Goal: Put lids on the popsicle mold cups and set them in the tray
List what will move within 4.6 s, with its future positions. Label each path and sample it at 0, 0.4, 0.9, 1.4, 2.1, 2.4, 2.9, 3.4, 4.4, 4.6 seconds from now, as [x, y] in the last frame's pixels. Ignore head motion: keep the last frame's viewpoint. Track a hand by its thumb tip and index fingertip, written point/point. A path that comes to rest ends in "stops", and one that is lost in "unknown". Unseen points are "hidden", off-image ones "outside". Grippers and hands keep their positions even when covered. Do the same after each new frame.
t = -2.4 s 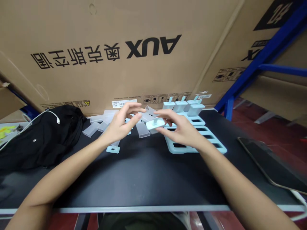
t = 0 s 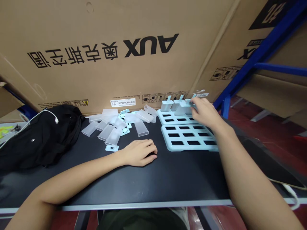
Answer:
light blue slotted lid: [186, 105] [183, 105] [182, 106] stops
translucent popsicle mold cup: [141, 128] [141, 128] [141, 128] [140, 128] [148, 145] [149, 148] [140, 130] stops
translucent popsicle mold cup: [151, 111] [151, 111] [151, 111] [151, 111] [151, 111] [151, 111] [149, 111] [155, 115] [144, 141] [144, 142]
light blue slotted lid: [112, 148] [112, 148] [112, 148] [112, 148] [112, 148] [112, 148] [113, 149] [151, 152] [144, 150] [144, 150]
left hand: [155, 156]/[154, 155] [155, 157]/[154, 155] [155, 157]/[154, 155] [150, 147]/[150, 144] [152, 152]/[153, 145] [152, 157]/[153, 149] [111, 159]/[113, 155] [144, 163]/[146, 161] [139, 152]/[136, 147] [139, 152]/[137, 146]
right hand: [190, 109]/[186, 104] [188, 106]/[188, 99] [186, 110]/[181, 106] [184, 111]/[180, 107] [184, 111]/[183, 105] [160, 113]/[160, 111] [148, 121]/[148, 113] [154, 119]/[154, 116] [151, 141]/[143, 138] [151, 141]/[144, 140]

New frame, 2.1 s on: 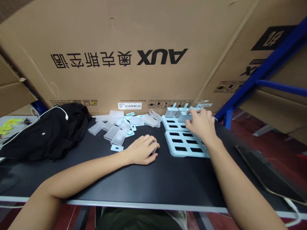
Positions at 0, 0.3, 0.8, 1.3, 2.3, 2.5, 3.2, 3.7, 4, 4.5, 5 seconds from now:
translucent popsicle mold cup: [153, 148] [154, 150] [148, 132] stops
translucent popsicle mold cup: [155, 116] [155, 116] [155, 115] [162, 120] [151, 145] [151, 145] [154, 151] [143, 156] [147, 156] stops
light blue slotted lid: [117, 148] [117, 148] [118, 148] [155, 155] [149, 152] [149, 153] [140, 150] [144, 151] [148, 150] stops
light blue popsicle stick: hidden hidden hidden hidden hidden hidden hidden [128, 118] [128, 118] [128, 114] [151, 134]
left hand: [156, 155]/[157, 148] [156, 159]/[158, 152] [116, 158]/[118, 154] [148, 165]/[150, 163] [144, 153]/[142, 148] [144, 153]/[142, 147] [146, 155]/[141, 146] [146, 158]/[143, 150] [147, 158]/[147, 149] [146, 159]/[147, 145] [146, 159]/[146, 144]
right hand: [189, 118]/[188, 112] [166, 118]/[166, 116] [153, 125]/[154, 117] [161, 123]/[161, 120] [157, 143]/[149, 139] [157, 143]/[150, 142] [149, 134]/[144, 134] [130, 120]/[129, 118] [132, 121]/[130, 119] [132, 117]/[129, 115] [155, 134]/[152, 138]

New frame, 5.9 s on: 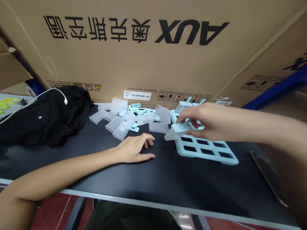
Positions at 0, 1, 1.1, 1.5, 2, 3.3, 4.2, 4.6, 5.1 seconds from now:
translucent popsicle mold cup: [173, 134] [215, 122] [215, 122] [215, 123] [214, 123] stops
light blue slotted lid: [181, 127] [224, 116] [223, 117] [222, 118] [221, 118] stops
light blue popsicle stick: [188, 121] [231, 112] [231, 114] [230, 115] [228, 115] [226, 115] stops
translucent popsicle mold cup: [145, 119] [145, 119] [145, 119] [145, 119] [145, 119] [142, 118] [155, 137] [158, 138] [153, 146]
light blue slotted lid: hidden hidden hidden hidden [134, 129] [147, 139] [153, 150] [152, 153] [154, 156]
left hand: [154, 158]/[153, 141] [151, 155]/[153, 143] [151, 155]/[154, 144] [151, 154]/[152, 146] [150, 153]/[151, 149] [149, 157]/[151, 156] [146, 149]/[147, 144] [149, 155]/[151, 145] [152, 159]/[150, 148]
right hand: [190, 129]/[183, 129] [228, 118]/[222, 117] [227, 119]/[221, 117] [231, 120]/[221, 119] [229, 119]/[219, 118] [146, 124]/[142, 115] [164, 137]/[164, 140] [167, 138]/[162, 136] [165, 147]/[154, 146]

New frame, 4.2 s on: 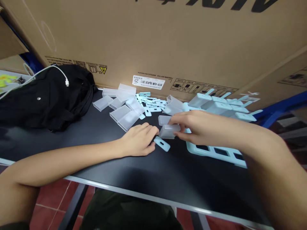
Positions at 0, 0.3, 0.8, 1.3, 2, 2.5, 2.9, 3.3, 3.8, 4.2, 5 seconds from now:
translucent popsicle mold cup: [169, 132] [174, 133] [169, 142] [166, 144] [161, 146] [160, 142] [153, 140] [155, 142] [155, 140] [158, 141] [223, 115]
light blue slotted lid: [162, 144] [161, 148] [163, 151] [162, 150] [158, 142] [154, 135] [158, 135] [160, 136] [159, 135] [163, 136] [237, 111]
light blue popsicle stick: hidden hidden hidden hidden hidden [158, 103] [154, 104] [169, 103] [171, 127] [170, 132] [245, 108]
left hand: [153, 142]/[155, 137] [156, 149]/[159, 138] [159, 153]/[158, 142] [159, 152]/[157, 141] [158, 149]/[158, 139] [158, 142]/[154, 128] [160, 145]/[157, 132] [161, 147]/[158, 134] [160, 147]/[160, 133] [161, 148]/[160, 135] [157, 145]/[157, 144]
right hand: [177, 132]/[176, 135] [182, 133]/[175, 130] [179, 143]/[166, 141] unknown

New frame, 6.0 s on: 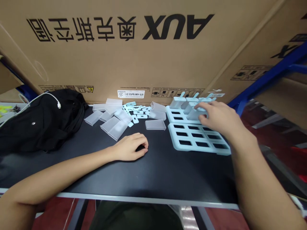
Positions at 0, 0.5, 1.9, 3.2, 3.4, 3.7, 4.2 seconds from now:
translucent popsicle mold cup: [155, 125] [155, 125] [146, 142] [139, 125] stops
translucent popsicle mold cup: [158, 109] [158, 109] [161, 127] [153, 130] [151, 130] [156, 135] [152, 146]
light blue slotted lid: hidden hidden [150, 124] hidden hidden [149, 131] [155, 154]
left hand: [145, 150]/[145, 150] [143, 145]/[144, 138] [143, 151]/[143, 147] [141, 142]/[142, 132] [141, 142]/[143, 133] [141, 142]/[144, 134] [145, 148]/[146, 139]
right hand: [202, 113]/[196, 108] [202, 109]/[201, 102] [159, 130]/[159, 124] [159, 135]/[147, 127] [156, 135]/[143, 125] [162, 139]/[151, 134] [158, 151]/[145, 145]

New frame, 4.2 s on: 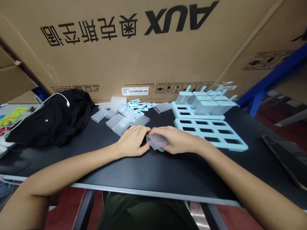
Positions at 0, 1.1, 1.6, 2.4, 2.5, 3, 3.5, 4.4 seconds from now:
translucent popsicle mold cup: [157, 141] [165, 137] [159, 140] stops
light blue slotted lid: [160, 149] [154, 145] stops
left hand: [149, 142]/[150, 134] [153, 150]/[155, 137] [154, 150]/[152, 137] [153, 149]/[151, 140] [153, 149]/[151, 140] [153, 150]/[149, 141] [154, 150]/[151, 140] [153, 150]/[148, 142]
right hand: [163, 145]/[149, 139] [169, 136]/[160, 129] [164, 141]/[149, 134] [160, 145]/[148, 138] [159, 146]/[148, 138] [158, 144]/[149, 136] [159, 145]/[150, 138] [159, 144]/[147, 135]

